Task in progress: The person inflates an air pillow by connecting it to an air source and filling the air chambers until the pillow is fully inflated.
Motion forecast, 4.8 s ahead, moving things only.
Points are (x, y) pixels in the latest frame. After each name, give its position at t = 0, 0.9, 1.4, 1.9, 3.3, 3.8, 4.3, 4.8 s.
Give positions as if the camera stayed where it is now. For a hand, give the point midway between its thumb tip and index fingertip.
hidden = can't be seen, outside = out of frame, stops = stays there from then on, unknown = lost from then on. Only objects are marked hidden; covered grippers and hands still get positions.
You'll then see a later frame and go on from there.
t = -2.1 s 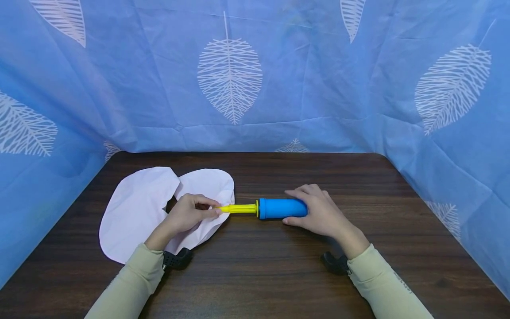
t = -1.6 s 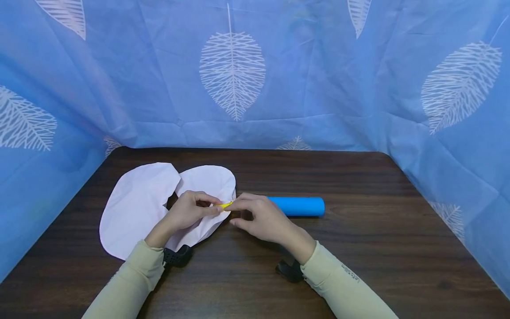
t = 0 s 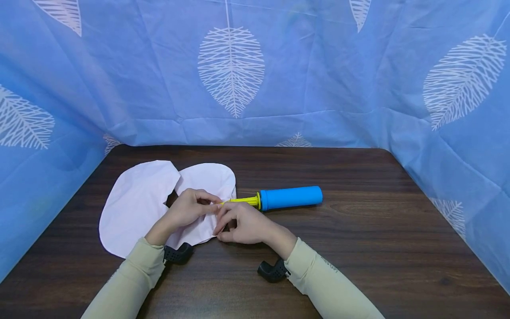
blue and yellow hand pump: (273, 199) (272, 199) (273, 199) (273, 200) (319, 202) (317, 201) (289, 201) (276, 203)
right hand: (222, 235) (214, 246) (231, 240) (291, 196) (346, 202) (344, 201) (313, 200) (305, 202)

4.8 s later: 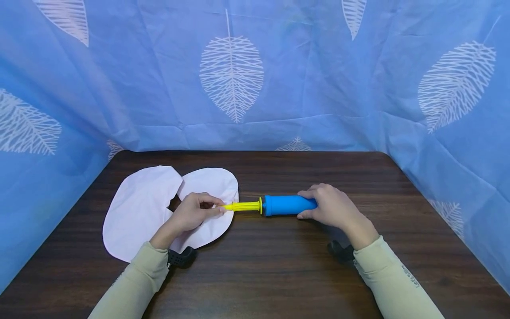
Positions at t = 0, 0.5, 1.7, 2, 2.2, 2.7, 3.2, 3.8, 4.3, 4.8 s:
blue and yellow hand pump: (276, 206) (318, 201) (288, 205) (311, 204) (319, 203) (293, 203) (276, 205) (313, 203) (311, 203) (276, 208)
right hand: (304, 204) (346, 199) (314, 203) (338, 202) (349, 202) (320, 200) (305, 202) (340, 200) (337, 200) (303, 206)

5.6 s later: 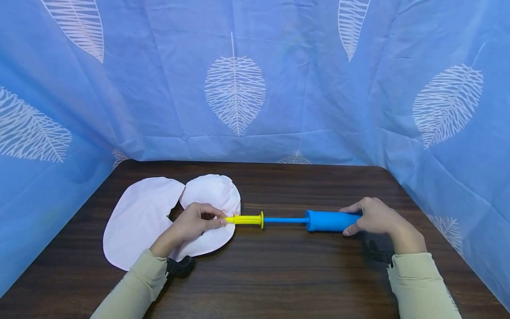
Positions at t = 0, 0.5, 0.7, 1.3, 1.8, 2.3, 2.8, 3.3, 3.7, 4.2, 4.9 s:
blue and yellow hand pump: (316, 222) (304, 219) (286, 218) (276, 220) (312, 216) (297, 216) (275, 220) (292, 219) (313, 218) (320, 216) (319, 216)
right hand: (347, 223) (330, 220) (311, 217) (299, 220) (333, 217) (318, 217) (297, 221) (313, 220) (335, 219) (343, 218) (341, 218)

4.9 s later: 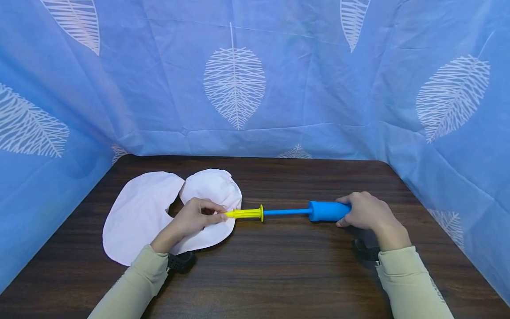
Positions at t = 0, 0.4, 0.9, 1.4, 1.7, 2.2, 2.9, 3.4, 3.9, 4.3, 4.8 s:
blue and yellow hand pump: (320, 211) (295, 212) (276, 216) (280, 216) (298, 215) (314, 214) (323, 212) (314, 212) (278, 216) (279, 216) (306, 213)
right hand: (342, 213) (316, 213) (298, 216) (303, 216) (320, 215) (335, 213) (347, 213) (334, 213) (300, 216) (301, 215) (327, 213)

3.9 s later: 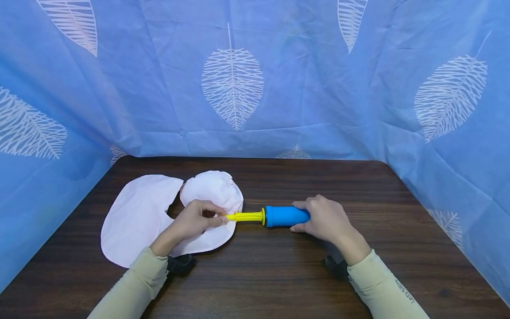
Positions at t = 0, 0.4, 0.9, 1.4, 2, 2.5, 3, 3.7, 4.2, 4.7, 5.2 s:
blue and yellow hand pump: (277, 216) (277, 217) (305, 213) (305, 213) (277, 217) (298, 213) (312, 211) (277, 216) (305, 213) (301, 212) (276, 216)
right hand: (299, 216) (300, 216) (325, 213) (325, 214) (299, 217) (320, 211) (333, 211) (298, 216) (326, 211) (322, 212) (298, 215)

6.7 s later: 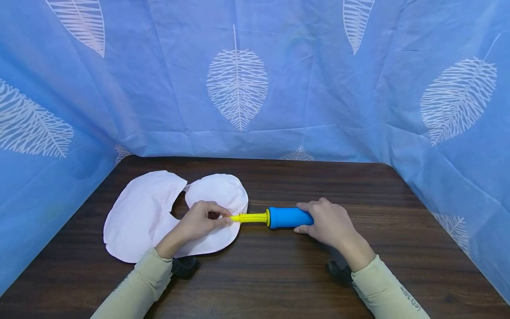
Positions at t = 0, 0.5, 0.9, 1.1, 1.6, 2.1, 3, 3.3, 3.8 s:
blue and yellow hand pump: (280, 218) (286, 217) (311, 216) (319, 215) (292, 217) (281, 218) (315, 215) (300, 216) (282, 219)
right hand: (302, 217) (309, 217) (333, 215) (342, 214) (312, 218) (304, 218) (336, 215) (321, 216) (304, 219)

